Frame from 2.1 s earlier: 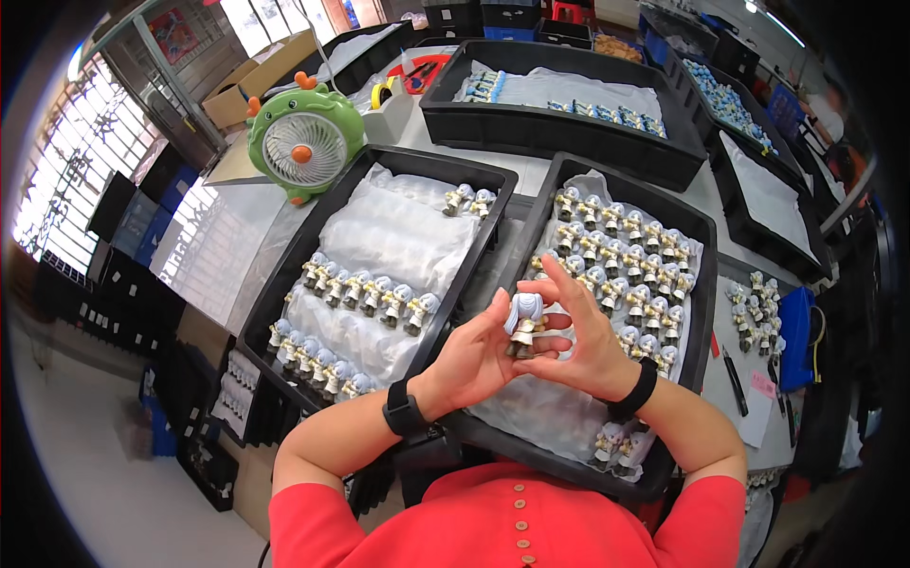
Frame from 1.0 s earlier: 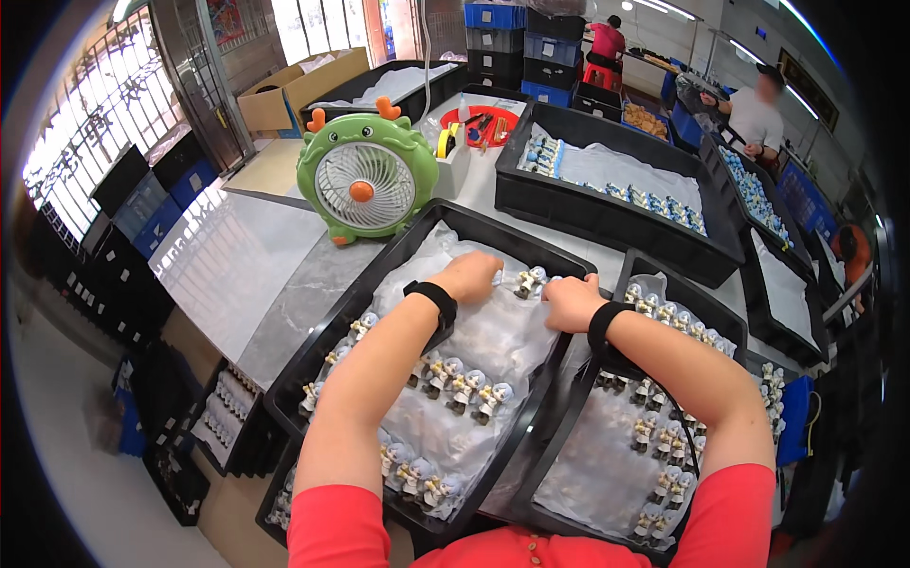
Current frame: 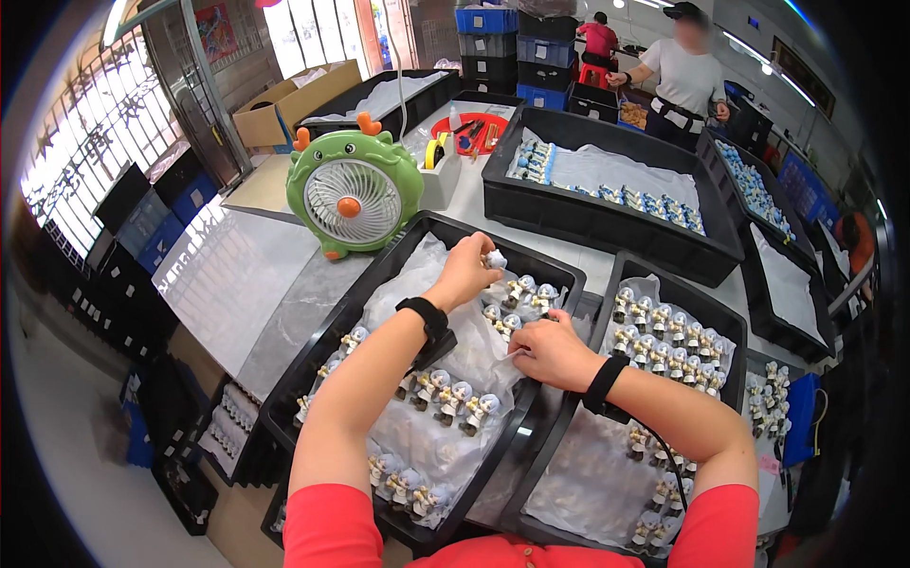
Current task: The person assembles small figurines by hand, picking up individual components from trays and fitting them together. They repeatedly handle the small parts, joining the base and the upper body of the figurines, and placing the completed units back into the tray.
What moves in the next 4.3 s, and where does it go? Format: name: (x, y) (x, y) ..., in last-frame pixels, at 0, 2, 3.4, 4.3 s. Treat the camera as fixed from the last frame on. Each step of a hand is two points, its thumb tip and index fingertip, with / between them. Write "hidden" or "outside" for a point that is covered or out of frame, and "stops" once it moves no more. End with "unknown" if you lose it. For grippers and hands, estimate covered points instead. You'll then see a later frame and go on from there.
thin white liner sheet: (458, 338) (474, 326) (476, 324) (449, 314)
left hand: (500, 269)/(487, 248) (453, 289)/(464, 279) (453, 265)/(453, 260) (475, 412)/(488, 390)
right hand: (523, 358)/(518, 358) (542, 305)/(540, 303) (542, 303)/(550, 299) (541, 303)/(550, 299)

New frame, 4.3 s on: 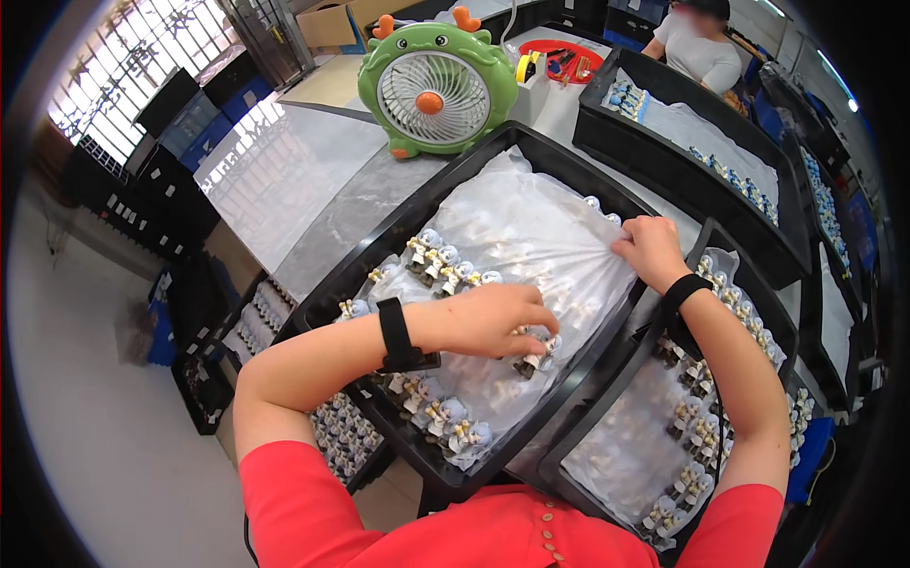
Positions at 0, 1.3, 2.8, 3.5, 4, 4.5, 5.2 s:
white-haired figurine: hidden hidden hidden (680, 343) (680, 343) (680, 336) (715, 399)
white-haired figurine: hidden hidden hidden (668, 337) (668, 337) (668, 337) (705, 404)
left hand: (535, 348)/(553, 326) (525, 345)/(554, 302) (595, 281)/(576, 207) (640, 357)/(653, 276) (607, 265)/(606, 255) (657, 340)/(669, 325) (690, 392)/(686, 334)
right hand: (618, 246)/(626, 244) (621, 239)/(632, 236) (640, 280)/(643, 269) (705, 356)/(709, 337) (659, 355)/(673, 310) (660, 347)/(670, 306) (682, 399)/(704, 349)

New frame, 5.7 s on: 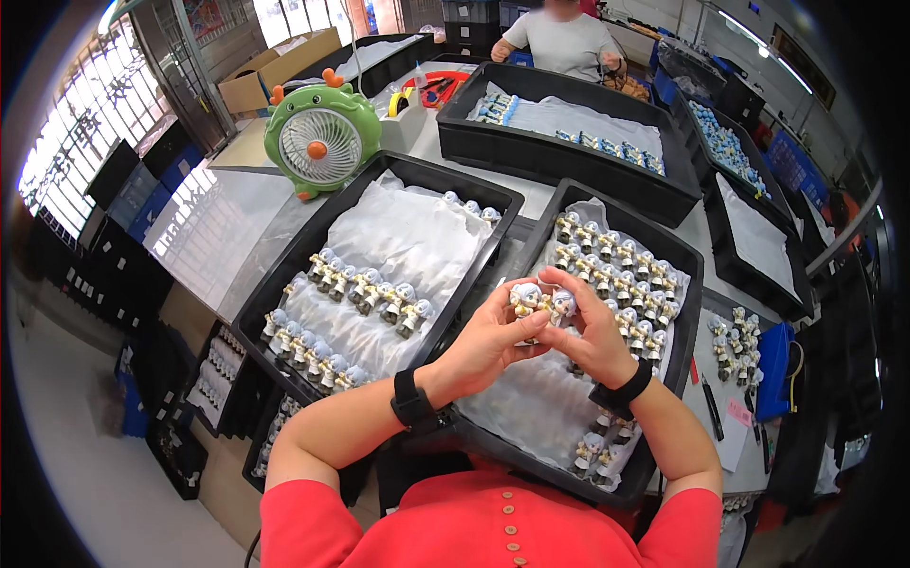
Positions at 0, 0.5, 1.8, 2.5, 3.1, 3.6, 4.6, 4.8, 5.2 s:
thin white liner sheet: (402, 237) (402, 237) (402, 237) (402, 237) (402, 237) (402, 237) (401, 241) (381, 246) (392, 266)
white-haired figurine: (559, 307) (545, 302) (538, 318) (576, 295) (543, 318) (489, 230) (440, 196) (435, 198) (433, 203)
white-haired figurine: (525, 305) (510, 307) (509, 306) (528, 369) (515, 393) stops
left hand: (541, 314)/(541, 283) (532, 320)/(527, 285) (535, 322)/(526, 278) (532, 384)/(544, 349) (537, 309)/(554, 294) (497, 255)/(494, 204) (402, 258)/(407, 255) (397, 281)/(394, 276) (421, 253)/(410, 255)
right hand: (537, 338)/(552, 277) (535, 343)/(554, 271) (540, 344)/(541, 293) (550, 341)/(599, 249) (533, 357)/(550, 285) (495, 235)/(497, 217) (441, 203)/(447, 184) (437, 204)/(442, 187) (448, 203)/(440, 192)

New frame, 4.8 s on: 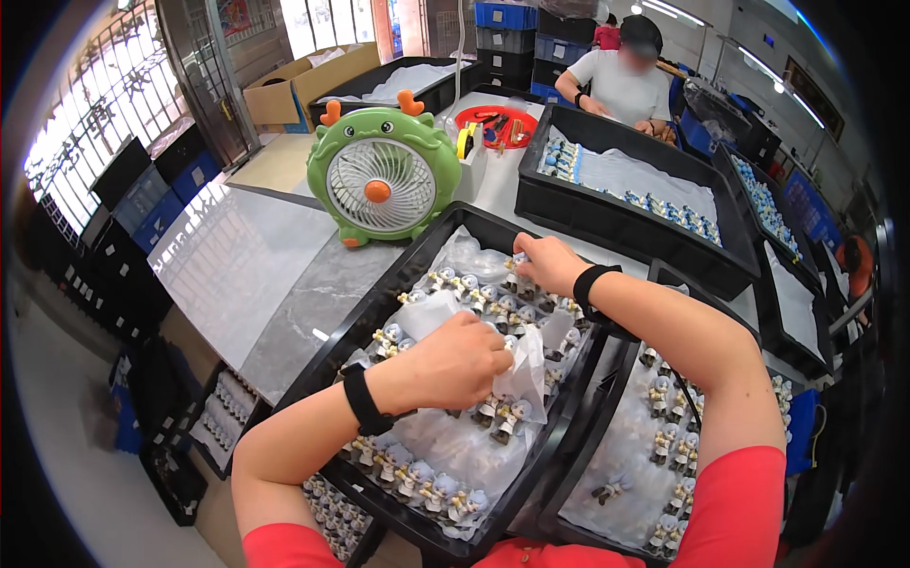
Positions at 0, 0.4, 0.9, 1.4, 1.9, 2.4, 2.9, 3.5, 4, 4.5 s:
thin white liner sheet: (491, 345) (490, 360) (512, 350) stops
white-haired figurine: (519, 267) (513, 271) (503, 270) (503, 263) (496, 265) (543, 285) stops
white-haired figurine: (613, 491) (613, 491) (613, 491) (613, 491) (613, 491) (603, 485) (658, 448) (646, 425) (647, 420) (646, 417)
left hand: (493, 376)/(489, 370) (508, 336)/(493, 336) (499, 287)/(497, 256) (497, 275)/(496, 249) (492, 265)/(490, 240) (659, 416)/(664, 381) (655, 432)/(657, 415) (648, 447)/(648, 393) (645, 433)/(642, 385) (639, 422)/(636, 382)
right hand: (516, 271)/(521, 251) (526, 271)/(517, 256) (559, 408)/(541, 386) (613, 497)/(601, 476) (619, 495)/(611, 476) (616, 492)/(610, 471) (645, 452)/(666, 436) (639, 445)/(651, 408) (637, 457)/(653, 394) (636, 452)/(659, 392)

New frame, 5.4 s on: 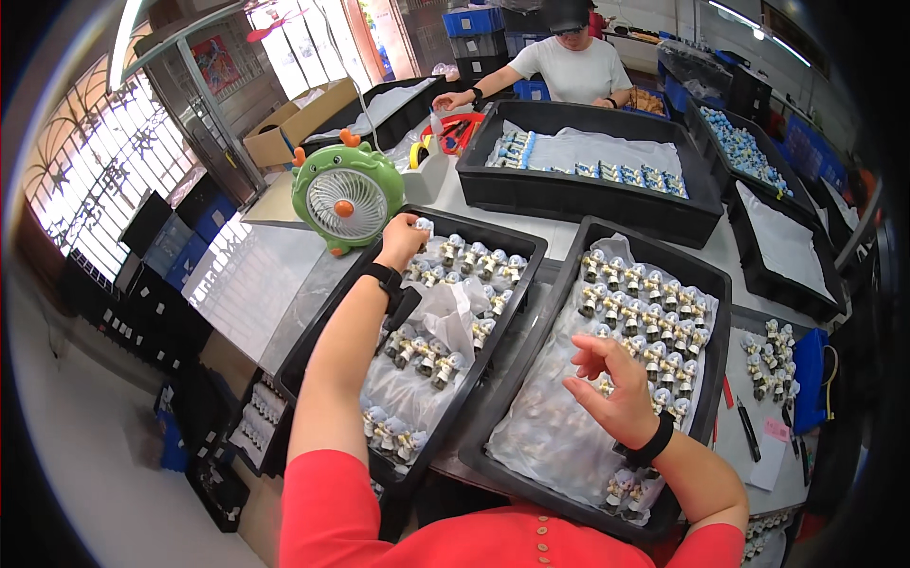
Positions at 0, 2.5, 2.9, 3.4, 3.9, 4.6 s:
white-haired figurine: (422, 233) (442, 245) stops
white-haired figurine: hidden (571, 361) (567, 367) stops
left hand: (429, 234)/(420, 220) (555, 363)/(557, 338) (551, 357)/(569, 344) (542, 345)/(585, 351) (551, 358)/(586, 355) (548, 351)/(583, 346)
right hand: (572, 383)/(578, 340) (571, 400)/(606, 303) (567, 401)/(593, 319) (554, 414)/(593, 323) (553, 416)/(600, 315) (558, 409)/(587, 320)

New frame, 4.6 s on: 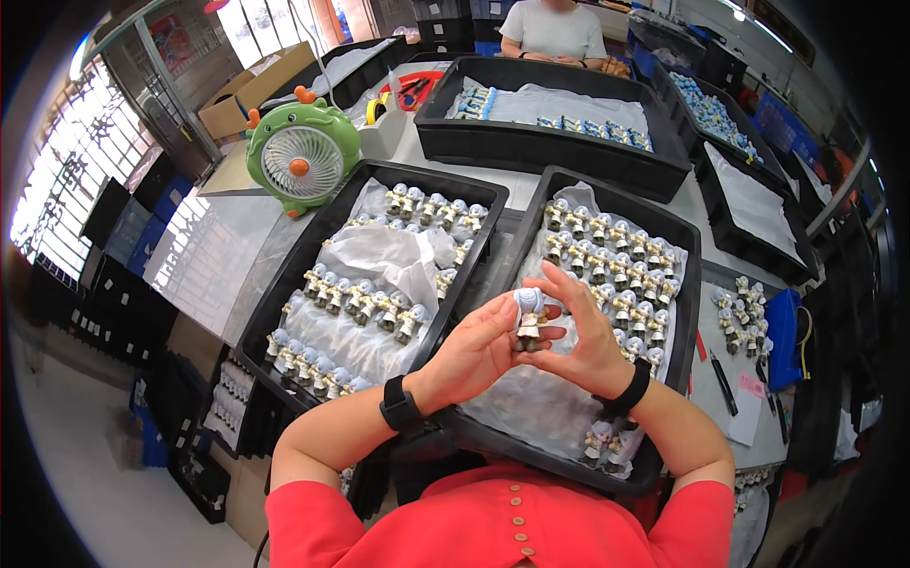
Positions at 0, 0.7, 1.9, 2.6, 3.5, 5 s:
white-haired figurine: (529, 318) (369, 181) (382, 196) stops
white-haired figurine: hidden hidden (607, 355) (607, 348) (520, 301) (518, 315)
left hand: (512, 297)/(547, 293) (377, 182)/(374, 175) (420, 251)/(432, 227) (562, 393)/(584, 365) (511, 305)/(512, 276) (510, 316)/(521, 286)
right hand: (526, 360)/(550, 264) (538, 341)/(566, 252) (588, 321)/(585, 309) (615, 403)/(608, 377) (548, 289)/(530, 268) (529, 331)/(526, 294)

